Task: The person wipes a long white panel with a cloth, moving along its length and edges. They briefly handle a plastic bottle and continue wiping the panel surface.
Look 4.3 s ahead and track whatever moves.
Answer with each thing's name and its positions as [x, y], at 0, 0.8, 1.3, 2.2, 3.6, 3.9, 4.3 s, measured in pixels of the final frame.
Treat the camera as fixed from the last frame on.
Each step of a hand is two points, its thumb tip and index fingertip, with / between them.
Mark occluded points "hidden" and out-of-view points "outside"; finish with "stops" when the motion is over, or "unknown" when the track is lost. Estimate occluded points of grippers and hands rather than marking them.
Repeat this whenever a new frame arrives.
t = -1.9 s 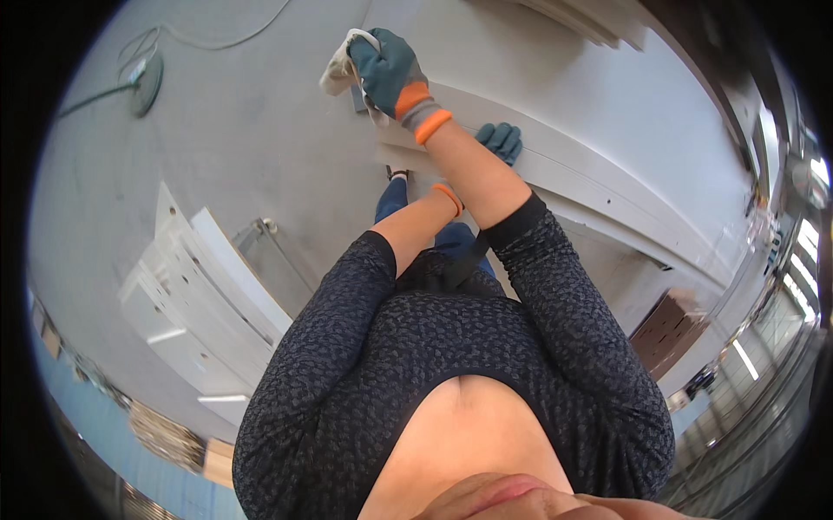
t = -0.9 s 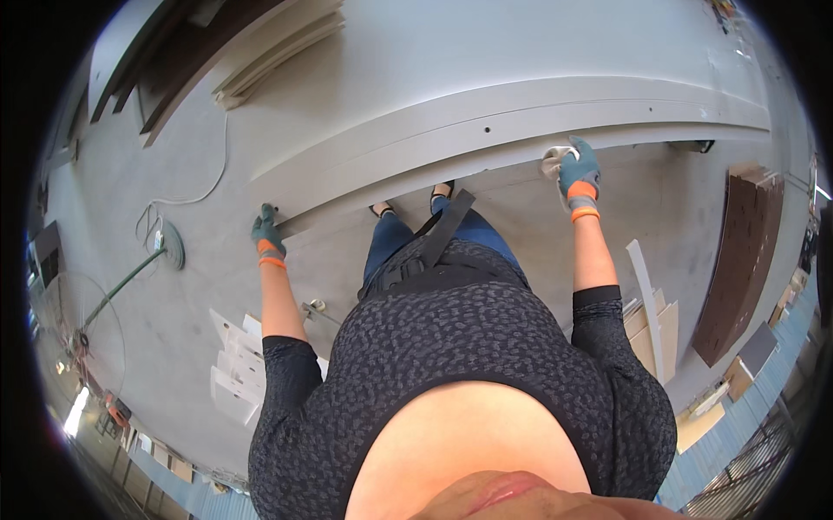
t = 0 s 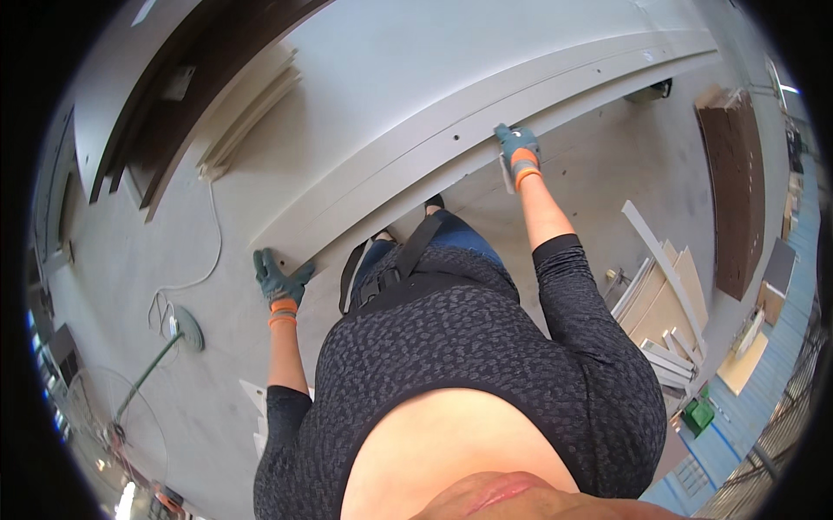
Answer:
white cloth: [506, 174] [505, 158] [505, 157] [497, 160] [514, 150] [515, 151] [529, 155]
long white panel: [497, 114] [478, 115] [445, 138] [477, 120] [499, 121] [495, 124] [476, 136]
left hand: [306, 266]/[265, 252] [265, 242]/[271, 255] [270, 258]/[272, 264] [296, 265]/[272, 248] [308, 265]/[283, 244] [309, 268]/[281, 246] [254, 248]/[224, 244]
right hand: [496, 127]/[501, 138] [492, 117]/[501, 128] [496, 125]/[501, 132] [487, 117]/[495, 136] [508, 117]/[517, 133] [505, 111]/[514, 129] [516, 120]/[523, 133]

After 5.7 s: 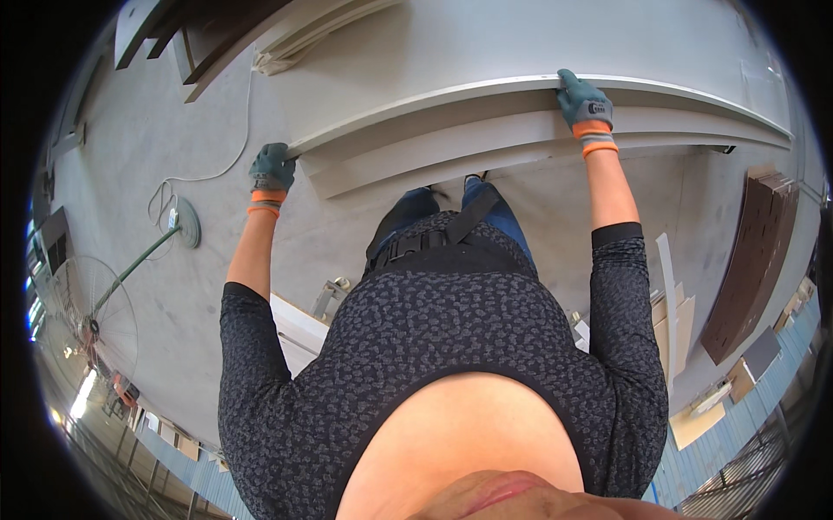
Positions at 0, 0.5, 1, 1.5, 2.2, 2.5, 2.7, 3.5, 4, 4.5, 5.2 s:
white cloth: hidden [613, 127] [609, 134] [612, 150] [375, 128] [340, 264] [344, 244] [574, 238] [626, 225] [654, 185] [737, 178]
long white panel: [536, 83] [545, 78] [550, 81] [561, 96] [564, 83] stops
left hand: [292, 155]/[285, 146] [290, 155]/[283, 152] [306, 149]/[293, 138] [333, 174]/[305, 141] [329, 195]/[303, 141] [226, 171]/[211, 157] [301, 207]/[293, 175] [439, 196]/[432, 181] [611, 212]/[621, 174] [635, 175]/[621, 142] [715, 194]/[729, 190]
right hand: [560, 85]/[560, 72] [557, 93]/[559, 74] [560, 86]/[564, 77] [642, 136]/[642, 129] [379, 176]/[365, 158] [322, 249]/[315, 248] [335, 226]/[325, 225] [592, 228]/[590, 221] [648, 209]/[632, 190] [680, 187]/[671, 170] [733, 199]/[738, 185]

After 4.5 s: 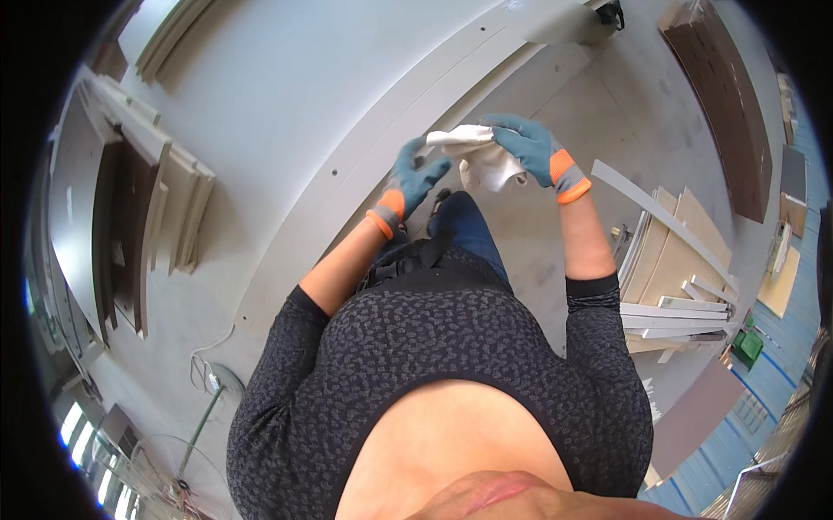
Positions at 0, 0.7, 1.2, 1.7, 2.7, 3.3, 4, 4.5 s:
white cloth: [479, 153] [592, 47] [618, 41] [626, 21] [658, 3] outside outside outside
left hand: [451, 164]/[429, 142] [577, 88]/[588, 69] [597, 43]/[593, 20] [616, 12]/[608, 8] outside outside outside outside
right hand: [496, 134]/[482, 124] [609, 71]/[603, 52] [634, 55]/[628, 35] [648, 37]/[651, 32] [668, 14]/[665, 12] outside outside outside

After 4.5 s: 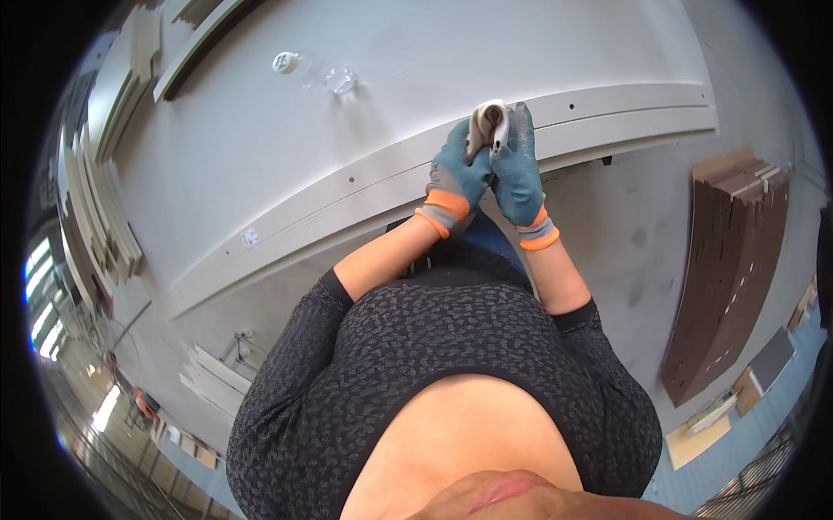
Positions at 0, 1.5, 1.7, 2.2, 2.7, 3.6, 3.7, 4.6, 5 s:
white cloth: [489, 126] [485, 152] [485, 152] [489, 150] [498, 147] [435, 175] [385, 166] [560, 88] [397, 156]
clear plastic bottle: [319, 74] [412, 213] [412, 211] [424, 223] [435, 202] [290, 115] stops
left hand: [490, 155]/[485, 135] [445, 207]/[433, 201] [446, 201]/[434, 200] [461, 216]/[437, 213] [467, 198]/[441, 196] [321, 116]/[293, 101] [305, 143]/[278, 125] [271, 218]/[263, 208] [271, 217]/[263, 206]
right hand: [487, 144]/[491, 106] [520, 144]/[480, 124] [520, 148]/[476, 129] [525, 136]/[479, 121] [518, 142]/[494, 121] [444, 167]/[446, 149] [383, 183]/[386, 160] [544, 92]/[545, 80] [385, 179]/[383, 152]

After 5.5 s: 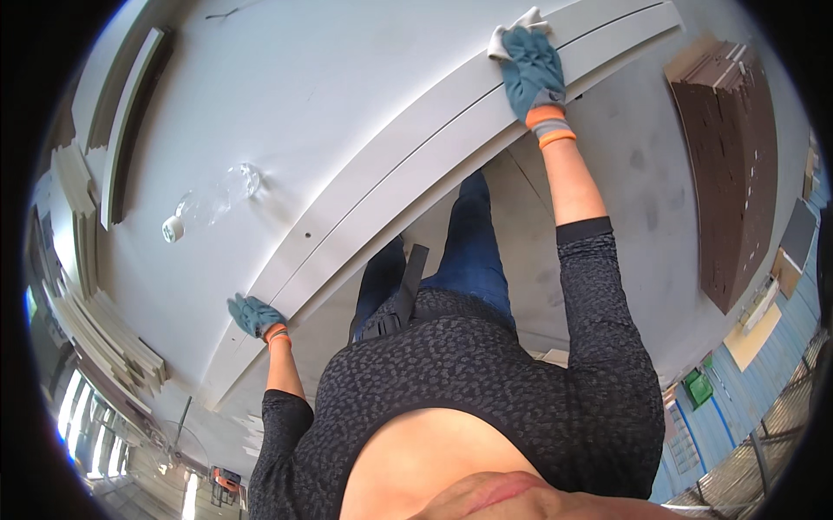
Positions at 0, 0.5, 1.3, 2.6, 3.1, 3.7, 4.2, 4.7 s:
white cloth: [518, 39] [482, 51] [562, 17] outside [518, 41] [509, 61] [594, 0] [620, 11]
left hand: [248, 297]/[235, 292] [431, 121]/[406, 100] stops
right hand: [496, 63]/[493, 38] [481, 84]/[465, 52] [567, 34]/[558, 13] outside [531, 55]/[516, 33] [516, 83]/[506, 64] [574, 16]/[575, 1] [606, 31]/[603, 14]

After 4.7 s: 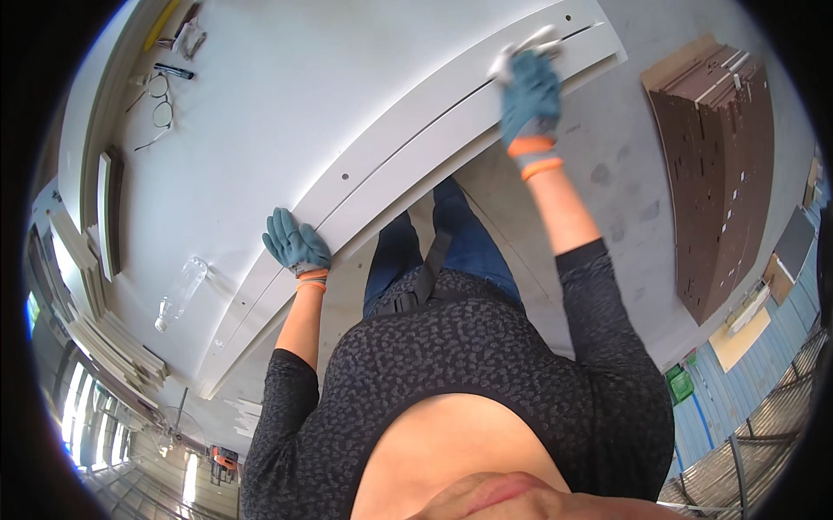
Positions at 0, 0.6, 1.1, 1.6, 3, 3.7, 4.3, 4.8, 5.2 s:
white cloth: [523, 57] [468, 80] [504, 38] [557, 17] [581, 13] [588, 30] [520, 38] [427, 86] [318, 193]
left hand: [305, 225]/[285, 209] [306, 224]/[285, 208] [301, 229]/[280, 214] [353, 184]/[326, 160] [458, 138]/[428, 88] [454, 140]/[425, 90] [447, 127]/[421, 87] [508, 96]/[469, 52] [334, 189]/[309, 168]
right hand: [498, 90]/[499, 65] [454, 108]/[452, 93] [488, 57]/[484, 41] [541, 36]/[544, 17] [550, 25]/[557, 14] [562, 53]/[576, 34] [486, 68]/[502, 38] [510, 41]/[513, 17] [504, 39]/[510, 13]

